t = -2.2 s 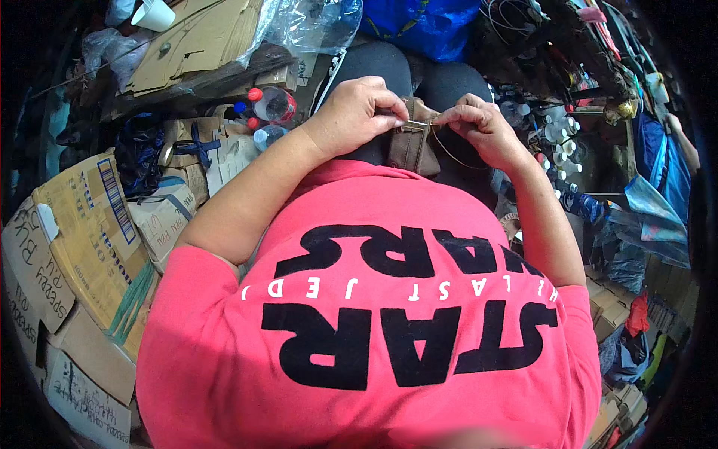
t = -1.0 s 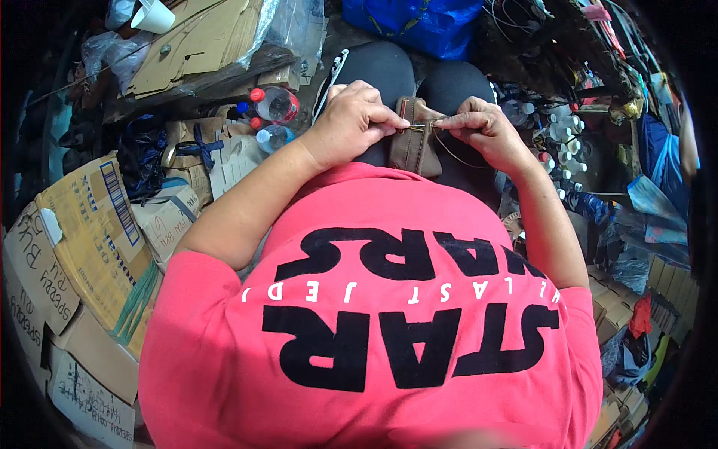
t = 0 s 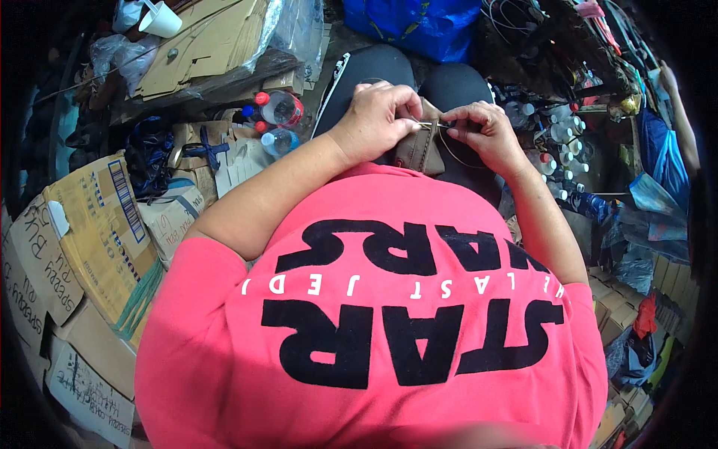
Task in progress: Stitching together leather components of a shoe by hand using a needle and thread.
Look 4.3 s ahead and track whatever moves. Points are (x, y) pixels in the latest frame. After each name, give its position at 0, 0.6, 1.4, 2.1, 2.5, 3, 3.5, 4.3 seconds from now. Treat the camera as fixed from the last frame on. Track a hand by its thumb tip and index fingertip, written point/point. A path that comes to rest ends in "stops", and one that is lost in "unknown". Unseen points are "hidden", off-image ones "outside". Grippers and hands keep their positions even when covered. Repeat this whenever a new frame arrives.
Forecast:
tan stitching thread: (449, 148) (449, 145) (446, 148) (454, 137) (448, 162) (390, 111) (421, 118) (424, 116)
left hand: (414, 123)/(411, 114) (399, 127)/(393, 120) (415, 129)/(409, 122) (395, 126)/(399, 123) (404, 125)/(413, 120) (314, 107)/(318, 104) (368, 110)/(348, 102) (331, 64)/(329, 38)
right hand: (453, 133)/(447, 119) (456, 129)/(462, 124) (440, 127)/(449, 124) (451, 126)/(465, 129) (452, 126)/(443, 121) (530, 121)/(526, 120) (485, 130)/(497, 140) (545, 97)/(518, 77)

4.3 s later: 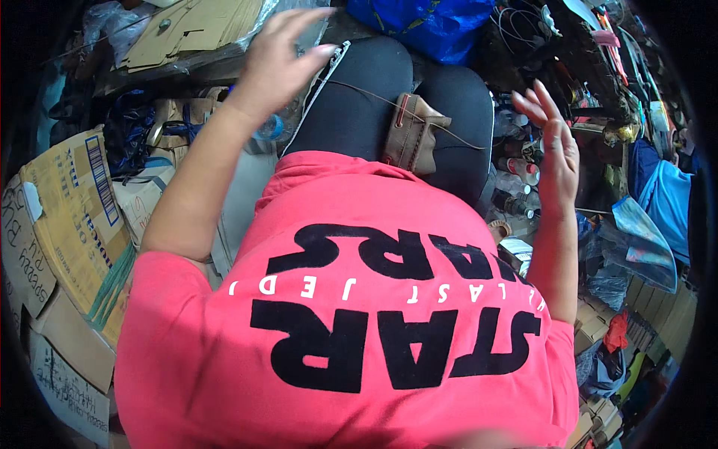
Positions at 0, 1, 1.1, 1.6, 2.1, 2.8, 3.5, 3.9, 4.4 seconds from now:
tan stitching thread: (421, 117) (424, 122) (425, 122) (441, 109) (396, 75) (371, 84) (388, 99) (437, 90) (434, 82)
left hand: (330, 51)/(332, 23) (395, 114)/(409, 111) (396, 115)/(409, 112) (422, 124)/(423, 124) (434, 161)/(430, 157) (439, 152)/(443, 150) (371, 108)/(378, 98) (397, 76)/(400, 72) (404, 113)/(400, 101)
right hand: (549, 115)/(524, 90) (441, 152)/(442, 144) (441, 151)/(442, 144) (451, 146)/(450, 133) (478, 144)/(478, 135) (429, 143)/(435, 129) (426, 121)/(431, 126) (438, 137)/(442, 125) (443, 134)/(446, 127)

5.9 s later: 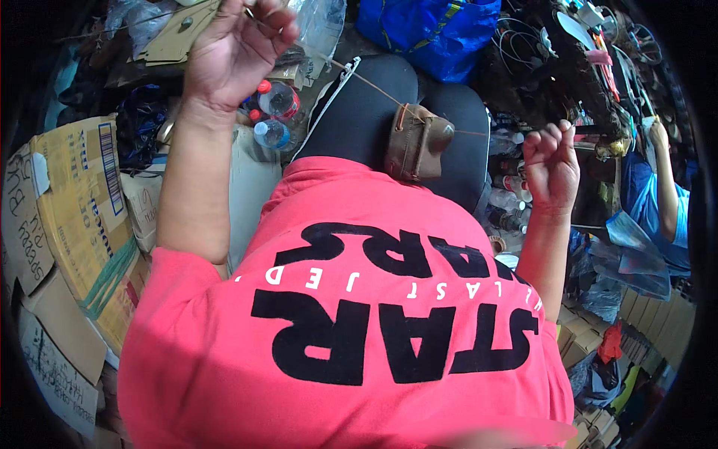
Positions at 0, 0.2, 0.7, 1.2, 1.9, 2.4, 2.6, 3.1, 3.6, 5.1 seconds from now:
tan stitching thread: (376, 88) (375, 97) (380, 97) (410, 119) (397, 122) (434, 134) (446, 138) (469, 147) (478, 147) (513, 136)
left hand: outside/(242, 5) (246, 10)/(253, 23) (343, 56)/(357, 50) (391, 113)/(397, 111) (402, 118)/(405, 117) (419, 153)/(427, 113) (422, 164)/(428, 118) (421, 153)/(423, 118) (423, 157)/(424, 122) (545, 122)/(544, 123)
right hand: (572, 130)/(563, 125) (568, 147)/(562, 147) (529, 155)/(532, 141) (443, 155)/(445, 145) (449, 156)/(446, 138) (445, 148)/(445, 136) (452, 153)/(451, 143) (510, 169)/(508, 167) (575, 142)/(570, 147) (560, 126)/(566, 113)

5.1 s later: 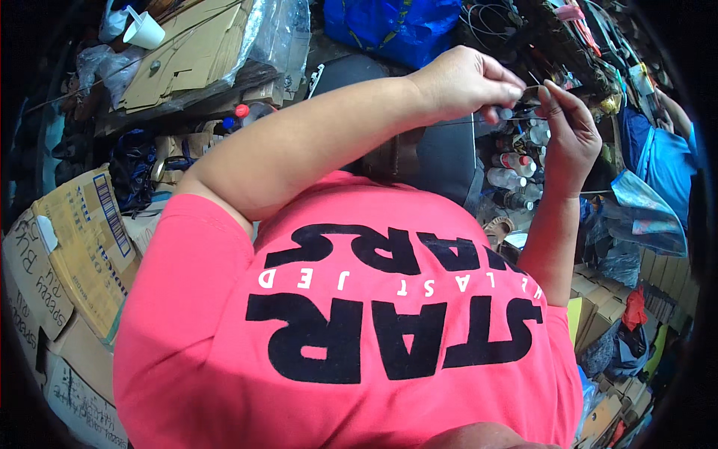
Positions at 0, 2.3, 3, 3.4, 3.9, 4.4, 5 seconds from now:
brown leather shoe upper: (393, 155) (393, 155) (393, 155) (357, 91) (397, 129) stops
tan stitching thread: (494, 118) (481, 105) (419, 84) (363, 105) (439, 101) (505, 105) (449, 112)
metal sewing needle: (532, 86) (485, 85) hidden hidden hidden (510, 99) hidden
left hand: (523, 97)/(524, 98) (470, 93)/(466, 94) outside outside outside/(477, 9) (488, 108)/(470, 120) (430, 137)/(411, 116)
right hand: (542, 98)/(546, 84) (521, 91)/(513, 82) (530, 92)/(506, 97) (383, 123)/(400, 134) (456, 126)/(447, 90) (564, 95)/(543, 83) (536, 88)/(547, 88)

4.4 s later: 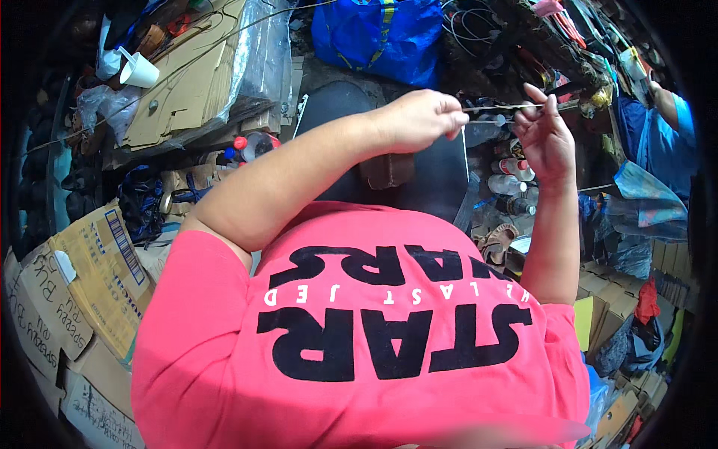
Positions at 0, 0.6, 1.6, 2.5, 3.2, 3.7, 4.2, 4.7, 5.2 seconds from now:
tan stitching thread: (488, 116) (433, 130) (472, 76) (469, 84) hidden hidden hidden hidden hidden
metal sewing needle: (494, 108) hidden (472, 67) hidden (179, 112) stops
blue-handled scissors: hidden hidden (469, 170) (466, 156) (477, 129) (470, 121) (463, 124) (458, 122) (461, 116)
tangled dark thread: hidden (217, 22) (217, 22) (217, 22) (217, 22) (217, 22) (230, 20) (234, 19) hidden
left hand: (468, 123)/(452, 137) (416, 158)/(397, 138) (458, 76)/(450, 86) (466, 77)/(460, 76) (173, 101)/(168, 100) (174, 74)/(173, 72) (204, 17)/(206, 14) (213, 4)/(213, 2) unknown
right hand: (549, 95)/(527, 86) (527, 88)/(538, 86) (474, 211)/(482, 167) (469, 191)/(477, 156) (481, 163)/(491, 148) (467, 152)/(469, 140) (456, 155)/(459, 141) (452, 152)/(455, 140) (457, 145)/(458, 135)

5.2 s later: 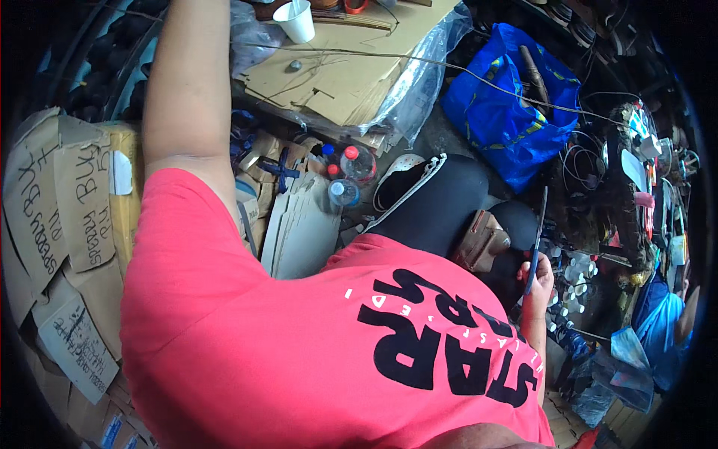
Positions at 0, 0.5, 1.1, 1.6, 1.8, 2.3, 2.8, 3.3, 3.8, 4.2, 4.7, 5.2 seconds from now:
brown leather shoe upper: (480, 241) (480, 241) (480, 241) (480, 241) (480, 241) (482, 244) (547, 254) (525, 268) (515, 261) (513, 261) (511, 265) (510, 266)
blue-handled scissors: (537, 242) (538, 241) (540, 243) (574, 262) (579, 258) hidden hidden hidden hidden hidden hidden hidden
right hand: (522, 263)/(526, 255) (525, 262)/(528, 254) (527, 263)/(529, 253) (569, 267)/(568, 264) (575, 260)/(579, 268) (589, 231)/(597, 230) (553, 261)/(545, 245) (542, 267)/(544, 249) (533, 251)/(537, 236) (529, 249)/(531, 237) (548, 230)/(553, 216) (546, 226)/(549, 220)

